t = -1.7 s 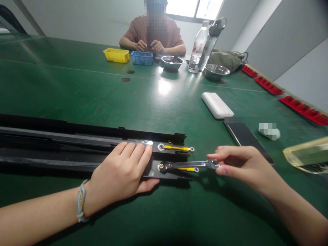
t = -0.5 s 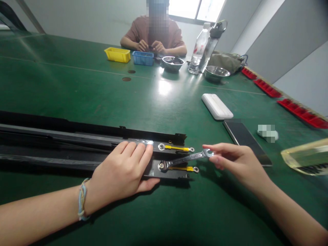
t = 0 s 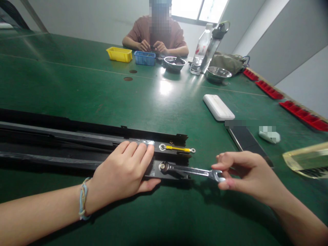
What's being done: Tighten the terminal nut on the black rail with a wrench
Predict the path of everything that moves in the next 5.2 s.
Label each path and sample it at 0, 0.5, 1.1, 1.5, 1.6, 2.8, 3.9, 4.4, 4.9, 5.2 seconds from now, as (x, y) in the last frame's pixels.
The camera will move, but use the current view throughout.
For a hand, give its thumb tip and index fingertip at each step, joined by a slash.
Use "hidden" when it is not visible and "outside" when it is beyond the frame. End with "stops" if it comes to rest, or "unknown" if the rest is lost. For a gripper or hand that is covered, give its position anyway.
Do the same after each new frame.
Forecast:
silver ratcheting wrench: (192, 172) (193, 169) (192, 168) (197, 169) (197, 168) (198, 170) (195, 174) (191, 161) (193, 167) (195, 174)
left hand: (161, 177)/(151, 149) (163, 177)/(153, 150) (162, 177)/(151, 150) (167, 177)/(157, 151) (168, 177)/(158, 151) (167, 176)/(157, 150) (164, 176)/(154, 150) stops
right hand: (213, 185)/(215, 176) (214, 178)/(217, 172) (212, 178)/(218, 173) (218, 180)/(219, 173) (218, 176)/(218, 170) (217, 182)/(220, 175) (219, 193)/(221, 179) (211, 161)/(213, 157) (213, 175)/(220, 168) (218, 196)/(229, 185)

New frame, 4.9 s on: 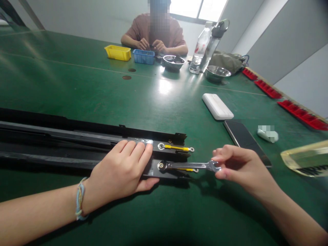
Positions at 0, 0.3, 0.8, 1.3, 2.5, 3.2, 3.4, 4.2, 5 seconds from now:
silver ratcheting wrench: (189, 166) (192, 173) (192, 165) (189, 159) (190, 160) (194, 173) (196, 175) (190, 160) (195, 173)
right hand: (210, 174)/(217, 167) (214, 196)/(225, 184) (212, 172)/(218, 167) (207, 158)/(210, 156) (207, 160)/(210, 155) (220, 195)/(228, 181) (221, 201)/(229, 185) (211, 159)/(213, 155) (227, 198)/(229, 186)

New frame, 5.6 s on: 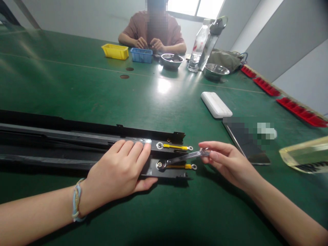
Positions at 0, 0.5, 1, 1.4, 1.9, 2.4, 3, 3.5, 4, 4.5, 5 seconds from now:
silver ratcheting wrench: (184, 158) (189, 162) (187, 169) (186, 160) (184, 160) (188, 167) (187, 160) (186, 166) (189, 168) (185, 159) (190, 171)
right hand: (208, 154)/(200, 147) (214, 165)/(213, 156) (217, 190)/(215, 169) (206, 160)/(208, 154) (201, 168)/(207, 156) (210, 181)/(214, 168) (205, 164)/(209, 156) (210, 179)/(212, 165) (215, 189)/(215, 170) (203, 158)/(204, 152) (216, 195)/(217, 173)

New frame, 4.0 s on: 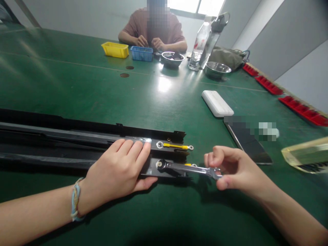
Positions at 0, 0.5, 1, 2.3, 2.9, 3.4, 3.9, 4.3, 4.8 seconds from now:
silver ratcheting wrench: (190, 169) (185, 159) (190, 171) (188, 166) (189, 166) (185, 158) (190, 169) (187, 161) (186, 162)
right hand: (217, 192)/(217, 171) (204, 158)/(205, 151) (218, 198)/(219, 174) (212, 181)/(215, 165) (212, 180)/(213, 165) (203, 156)/(202, 147) (216, 186)/(218, 171) (207, 166)/(210, 157) (205, 168)/(208, 157)

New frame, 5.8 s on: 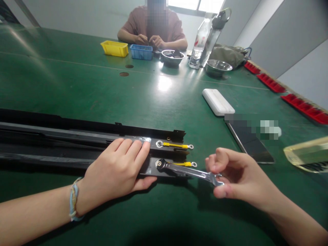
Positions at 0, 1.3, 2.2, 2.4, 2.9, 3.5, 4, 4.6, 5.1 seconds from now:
silver ratcheting wrench: (191, 172) (185, 169) (182, 159) (181, 162) (183, 170) (180, 161) (182, 164) (185, 166) (183, 162)
left hand: (157, 174)/(146, 146) (152, 174)/(143, 147) (152, 178)/(142, 148) (150, 177)/(140, 148) (151, 174)/(141, 147) (151, 177)/(141, 148) (150, 176)/(140, 147) (152, 176)/(144, 147) (153, 179)/(144, 149)
right hand: (210, 195)/(219, 177) (201, 187)/(211, 173) (199, 163)/(204, 151) (200, 170)/(207, 157) (201, 192)/(213, 174) (201, 164)/(208, 157) (200, 174)/(213, 163) (204, 178)/(215, 168) (203, 166)/(210, 157)

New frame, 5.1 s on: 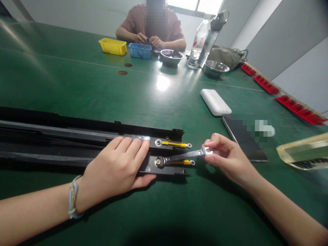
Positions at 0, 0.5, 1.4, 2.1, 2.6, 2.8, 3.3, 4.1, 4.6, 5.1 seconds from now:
silver ratcheting wrench: (184, 156) (186, 159) (184, 156) (187, 164) (185, 159) (184, 157) (184, 156) (187, 161) (186, 157) (183, 155)
right hand: (203, 159)/(209, 151) (203, 168)/(214, 159) (200, 159)/(209, 152) (203, 178)/(216, 166) (204, 167)/(214, 158) (201, 160)/(211, 153) (202, 159)/(211, 152) (201, 175)/(217, 165) (201, 163)/(210, 154) (199, 156)/(206, 149)

